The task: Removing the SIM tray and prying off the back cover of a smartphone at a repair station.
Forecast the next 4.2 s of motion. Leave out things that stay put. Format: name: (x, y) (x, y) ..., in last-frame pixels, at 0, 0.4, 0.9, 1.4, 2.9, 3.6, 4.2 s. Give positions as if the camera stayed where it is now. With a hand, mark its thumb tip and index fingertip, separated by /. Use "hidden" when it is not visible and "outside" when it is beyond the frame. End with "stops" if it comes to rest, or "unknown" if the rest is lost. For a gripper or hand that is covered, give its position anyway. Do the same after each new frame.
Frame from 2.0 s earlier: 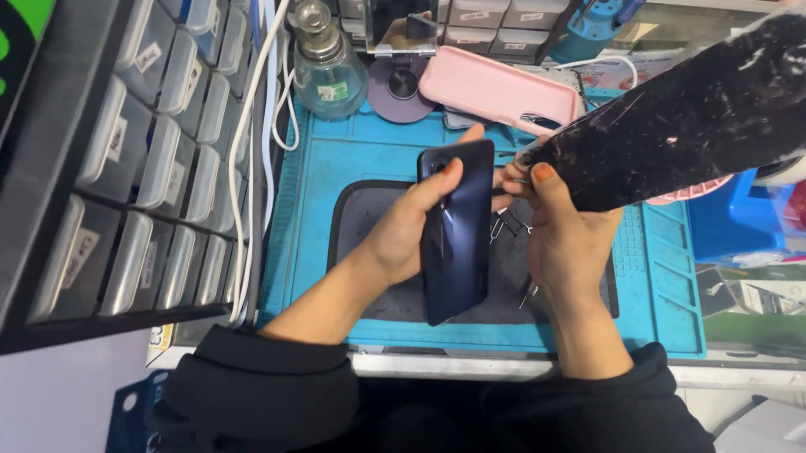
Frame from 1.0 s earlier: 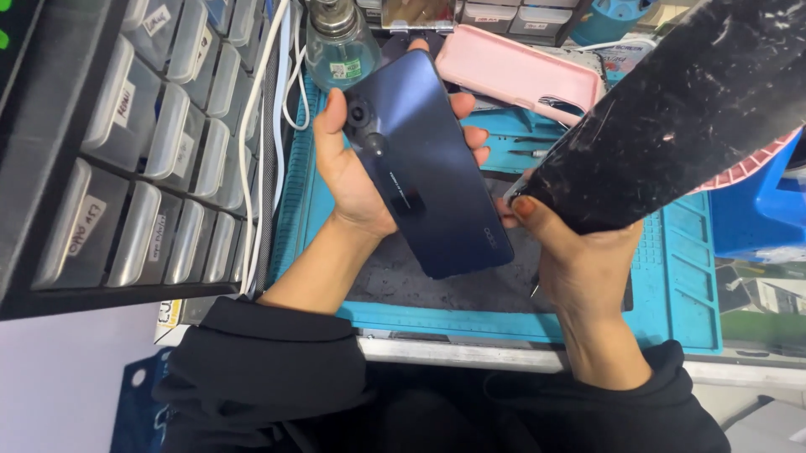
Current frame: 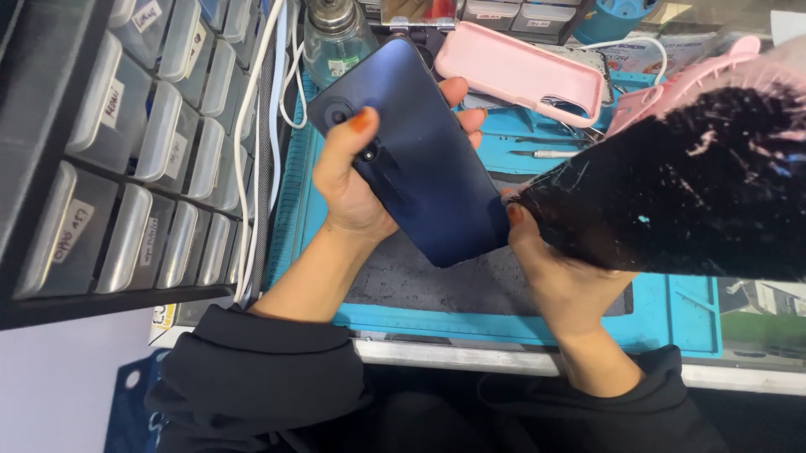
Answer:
dark blue smartphone: (411, 154) (413, 152) (466, 200) (478, 209) (496, 210) (503, 223) (476, 220)
scratched black plastic pry sheet: (680, 195) (685, 205) (702, 241) (712, 224) (749, 195) outside (801, 138)
left hand: (369, 110)/(450, 86) (382, 110)/(449, 88) (476, 178)/(505, 130) (490, 186)/(482, 208) (512, 178)/(483, 220) (521, 198)/(536, 189) (493, 203)/(496, 210)
right hand: (514, 204)/(531, 205) (515, 203)/(537, 201) (553, 188)/(566, 193) (553, 181)/(570, 185) (545, 162)/(581, 153) (565, 161)/(590, 165) (546, 173)/(591, 153)

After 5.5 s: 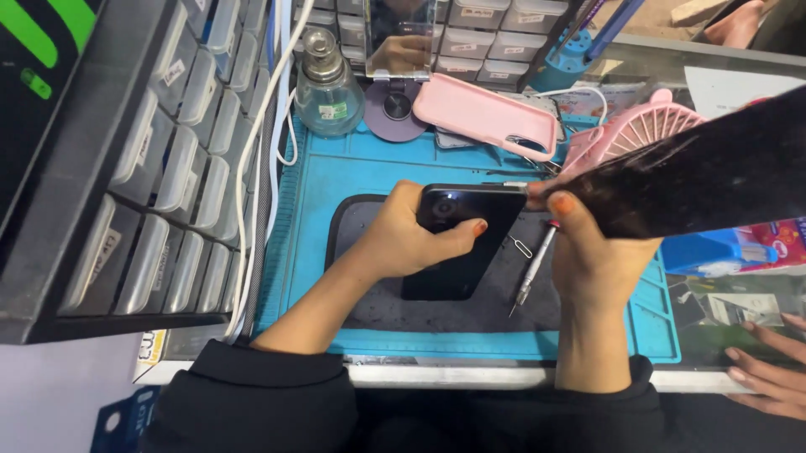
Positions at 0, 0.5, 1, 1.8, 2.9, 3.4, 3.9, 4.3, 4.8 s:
scratched black plastic pry sheet: (693, 176) (702, 195) (693, 248) (697, 236) (678, 316) (662, 310) (687, 268) (694, 240) (698, 237)
left hand: (483, 224)/(451, 239) (483, 223)/(446, 239) (478, 225)/(465, 241) (480, 230)/(473, 239) (486, 229)/(485, 231) (488, 228)/(482, 236) (484, 225)/(482, 238) (486, 219)/(483, 230) (492, 218)/(489, 230)
right hand: (554, 195)/(558, 193) (540, 199)/(547, 207) (523, 193)/(544, 201) (530, 200)/(553, 195) (526, 192)/(543, 198) (534, 196)/(544, 200) (513, 187)/(533, 190) (527, 190)/(539, 195) (525, 187)/(540, 190)

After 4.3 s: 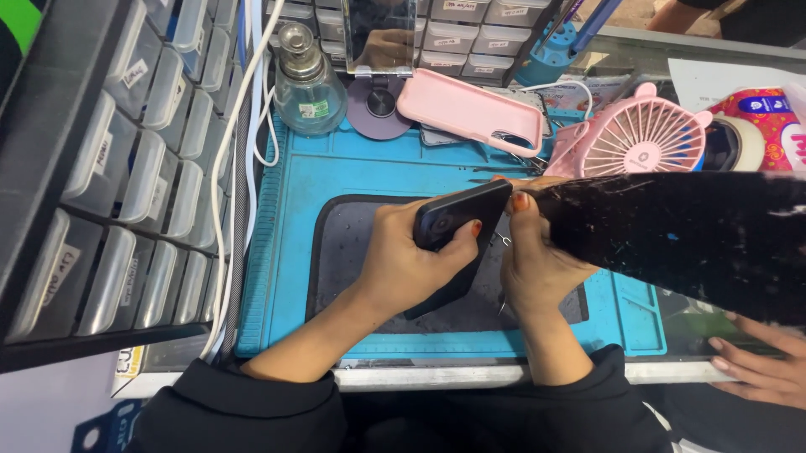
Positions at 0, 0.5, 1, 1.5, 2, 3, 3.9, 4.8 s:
scratched black plastic pry sheet: (680, 237) (684, 234) (677, 187) (668, 135) (646, 123) (691, 207) (672, 249) (656, 125)
left hand: (472, 219)/(470, 230) (478, 218)/(475, 229) (474, 223)/(470, 232) (465, 225)/(433, 241) (454, 218)/(442, 233) (456, 220)/(449, 229) (465, 221)/(448, 239) (459, 225)/(449, 240)
right hand: (513, 187)/(525, 192) (511, 185)/(527, 187) (509, 183)/(533, 179) (514, 188)/(539, 183) (496, 207)/(523, 178) (512, 213)/(539, 207) (514, 202)/(536, 204) (507, 200)/(529, 183)

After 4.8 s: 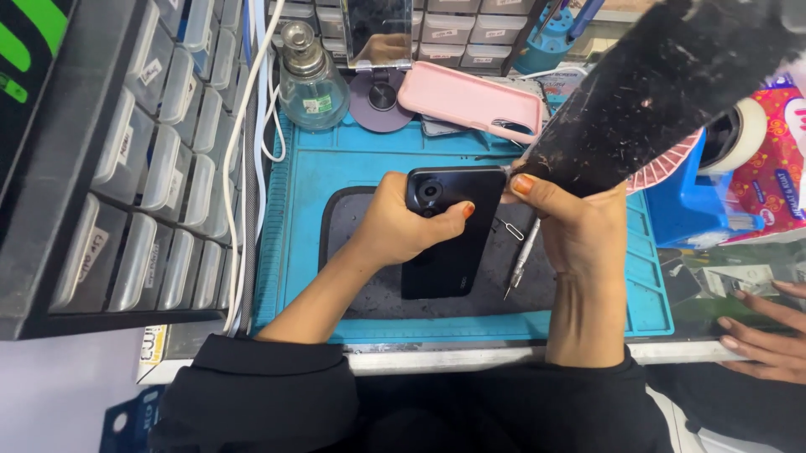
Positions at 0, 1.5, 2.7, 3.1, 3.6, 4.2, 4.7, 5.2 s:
dark blue smartphone: (450, 232) (447, 230) (445, 229) (443, 226) (433, 226) (443, 236) (438, 243) (432, 228)
scratched black plastic pry sheet: (649, 101) (647, 104) (621, 153) (626, 128) (628, 127) (601, 192) (551, 238) (590, 241)
left hand: (461, 208)/(452, 224) (465, 204)/(422, 217) (455, 203)/(452, 208) (448, 203)/(452, 197) (465, 167)/(454, 140) (484, 178)/(464, 161) (481, 186)/(462, 168) (476, 198)/(436, 163)
right hand: (507, 182)/(528, 164) (512, 166)/(514, 174) (492, 200)/(497, 217) (495, 182)/(498, 194) (489, 194)/(499, 202) (490, 230)/(501, 225) (477, 265)/(489, 252) (488, 265)/(508, 247)

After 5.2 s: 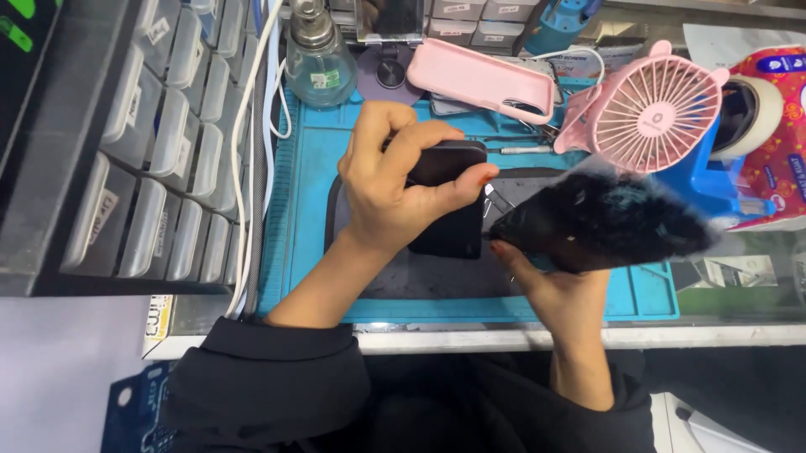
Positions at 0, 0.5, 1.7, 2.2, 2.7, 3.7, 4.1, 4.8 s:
scratched black plastic pry sheet: (602, 220) (546, 209) (555, 201) (599, 201) (605, 193) (632, 237) (616, 234) (641, 224)
left hand: (494, 170)/(452, 134) (496, 163)/(455, 137) (447, 125)/(398, 149) (403, 116)/(386, 145) (482, 225)/(493, 206) (482, 232)/(490, 226) (469, 219)/(494, 227) (472, 219)/(496, 223)
right hand: (497, 245)/(518, 227) (477, 248)/(505, 211) (522, 227)/(531, 208) (520, 219)/(530, 211) (538, 215)/(547, 199) (523, 241)/(530, 232) (526, 236)/(533, 231) (525, 239)/(540, 228)

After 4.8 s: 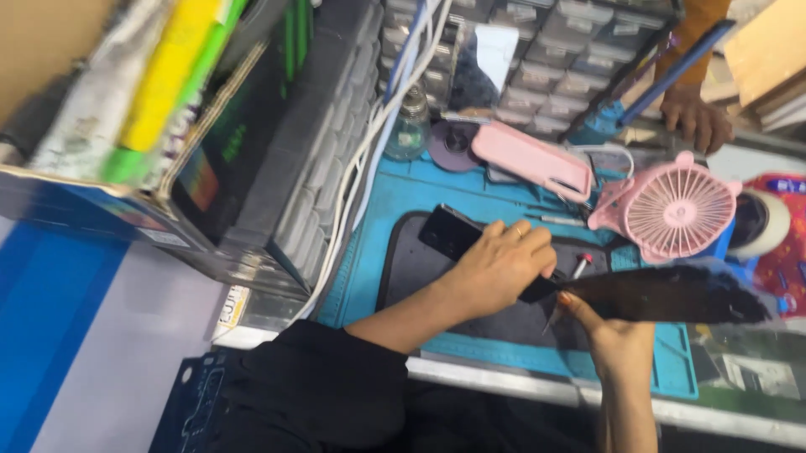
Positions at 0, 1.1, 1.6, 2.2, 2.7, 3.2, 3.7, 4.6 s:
dark blue smartphone: (487, 254) (496, 252) (496, 254) (497, 254) (500, 254) (504, 253) (501, 258) (561, 249)
scratched black plastic pry sheet: (667, 294) (599, 311) (589, 351) (579, 363) (588, 366) (584, 337) (563, 363) (663, 308)
left hand: (517, 269)/(540, 275) (521, 268)/(541, 272) (534, 271)/(537, 281) (536, 270)/(538, 280) (536, 276)/(555, 271) (551, 272)/(559, 277) (543, 271)/(545, 286) (551, 232)/(546, 219)
right hand: (562, 293)/(576, 286) (575, 303)/(571, 287) (567, 305)/(568, 300) (562, 311)/(569, 311) (568, 310)/(570, 303) (570, 302)/(570, 293) (549, 316)/(551, 313) (609, 276)/(612, 265)

